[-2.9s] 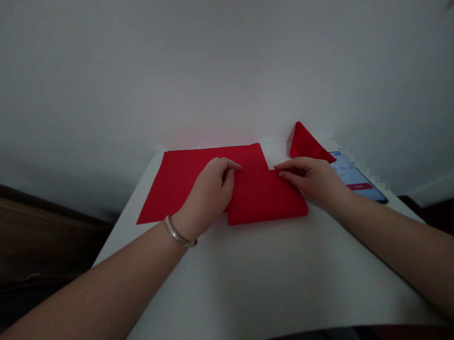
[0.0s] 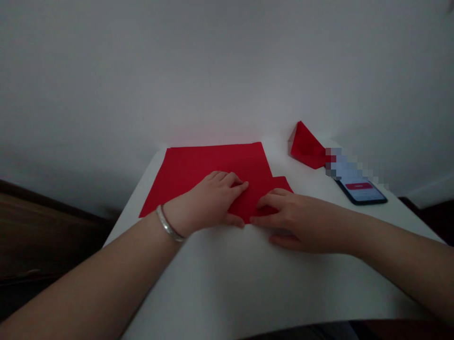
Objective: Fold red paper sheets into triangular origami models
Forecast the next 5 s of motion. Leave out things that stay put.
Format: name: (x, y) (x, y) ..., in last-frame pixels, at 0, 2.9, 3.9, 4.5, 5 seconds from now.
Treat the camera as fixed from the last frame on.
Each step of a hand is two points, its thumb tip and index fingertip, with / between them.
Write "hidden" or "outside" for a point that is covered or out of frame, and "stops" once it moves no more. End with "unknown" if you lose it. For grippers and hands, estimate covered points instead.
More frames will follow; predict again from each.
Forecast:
left hand: (242, 222)/(248, 186) (241, 226)/(255, 195) (249, 213)/(253, 184) (234, 216)/(245, 184) (234, 216)/(245, 184)

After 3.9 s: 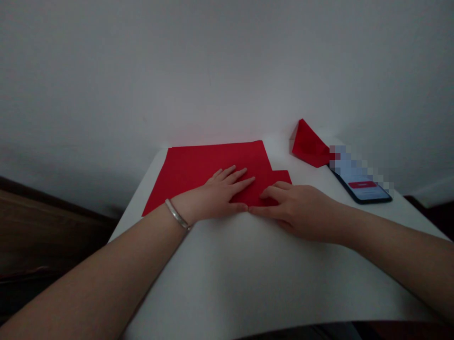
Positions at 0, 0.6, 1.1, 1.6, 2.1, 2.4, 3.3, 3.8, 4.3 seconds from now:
left hand: (249, 207)/(253, 179) (233, 210)/(245, 178) (234, 209)/(245, 178) (236, 209)/(245, 175) (236, 209)/(245, 172) (238, 210)/(253, 164) (239, 169)/(235, 154) (228, 159)/(218, 141) (216, 177)/(231, 145)
right hand: (272, 214)/(248, 209) (269, 240)/(254, 216) unknown

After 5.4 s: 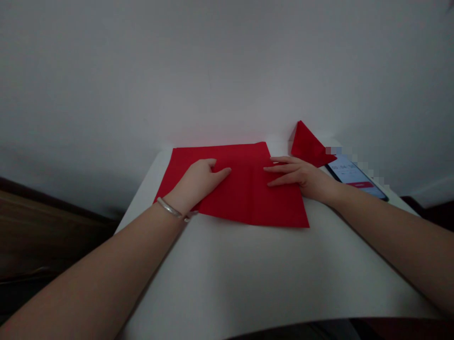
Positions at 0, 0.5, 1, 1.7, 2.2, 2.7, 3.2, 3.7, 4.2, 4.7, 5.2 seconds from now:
red paper sheet: (252, 190) (247, 189) (247, 180) (245, 184) (244, 185) (243, 184) (244, 184) (245, 180) (247, 176) stops
left hand: (231, 168)/(222, 175) (221, 168)/(218, 147) (254, 209)/(252, 204) (248, 217)/(252, 215) (249, 223)/(252, 217) (247, 229)/(247, 230) (259, 225)/(255, 206) (260, 215)/(260, 194) (263, 214)/(261, 189) (262, 215)/(259, 191) (267, 225)/(259, 192)
right hand: (279, 187)/(268, 186) (280, 198)/(262, 200) (281, 194)/(266, 198) (278, 193)/(266, 195) (276, 190)/(270, 193) (263, 178)/(275, 183) (264, 178)/(268, 180) (265, 174)/(269, 177) (266, 170)/(267, 171) stops

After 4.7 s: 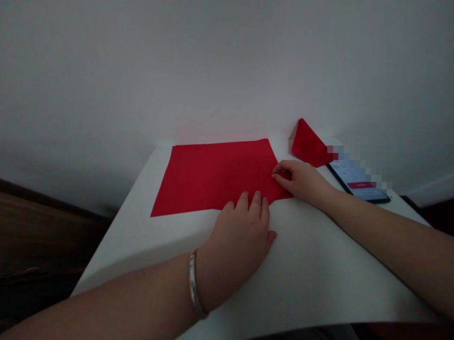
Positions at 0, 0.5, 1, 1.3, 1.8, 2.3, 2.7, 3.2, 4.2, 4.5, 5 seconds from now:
red paper sheet: (253, 182) (253, 182) (255, 182) (257, 182) (258, 183) (261, 183) (257, 182) (259, 185) (260, 186) (261, 187) (263, 184)
left hand: (273, 229)/(268, 200) (278, 241)/(267, 201) (275, 240)/(269, 202) (274, 243)/(268, 205) (266, 243)/(270, 207) (263, 220)/(270, 216) (267, 212)/(266, 207) (272, 207)/(274, 187) (274, 209)/(273, 184) (275, 210)/(274, 186) (274, 208)/(273, 182)
right hand: (275, 176)/(274, 176) (274, 176)/(274, 176) (276, 176)/(276, 176) (278, 176)/(278, 175) (281, 177)/(271, 174) (279, 178)/(274, 173) (276, 178)/(271, 174) (278, 178)/(273, 174) (279, 178)/(275, 175) (282, 188)/(275, 186) (286, 216)/(271, 210)

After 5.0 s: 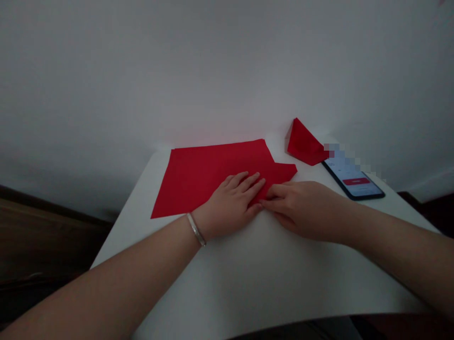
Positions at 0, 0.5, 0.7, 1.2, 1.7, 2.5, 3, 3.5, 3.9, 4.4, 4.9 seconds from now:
red paper sheet: (254, 182) (255, 181) (256, 181) (254, 184) (257, 179) (256, 184) (254, 185) (253, 183) (256, 161) (254, 166) (251, 195)
left hand: (264, 204)/(264, 180) (264, 203)/(270, 182) (265, 204)/(271, 185) (263, 208)/(271, 189) (264, 202)/(266, 179) (257, 210)/(258, 184) (264, 218)/(260, 185) (245, 208)/(259, 193) (232, 173)/(234, 166) (227, 174)/(207, 132) (211, 171)/(190, 132)
right hand: (274, 211)/(261, 207) (276, 210)/(271, 209) (274, 212)/(277, 207) (272, 199)/(298, 197) (255, 246)/(270, 214) (269, 196)/(293, 197) (278, 185)/(295, 184) (285, 171)/(294, 179) (296, 157)/(301, 131) (284, 169)/(279, 157) (284, 172)/(283, 156)

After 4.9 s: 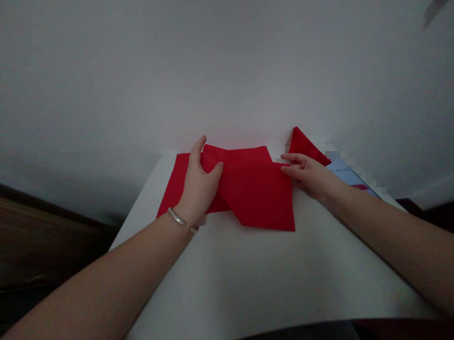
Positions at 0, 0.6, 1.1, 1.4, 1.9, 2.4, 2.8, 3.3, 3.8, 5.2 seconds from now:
left hand: (218, 165)/(204, 133) (220, 166)/(226, 158) (265, 223)/(264, 190) (260, 209)/(258, 186) (242, 182)/(232, 165) (234, 174)/(229, 164) (238, 185)/(237, 169) (243, 182)/(240, 165) (257, 216)/(259, 183) (253, 212)/(254, 210)
right hand: (279, 168)/(280, 155) (277, 176)/(271, 152) (275, 176)/(266, 168) (287, 181)/(269, 179) (286, 193)/(271, 192) (289, 196)/(275, 197) (287, 195)/(279, 195) (287, 204)/(276, 209) (283, 204)/(274, 203) (268, 187)/(275, 186)

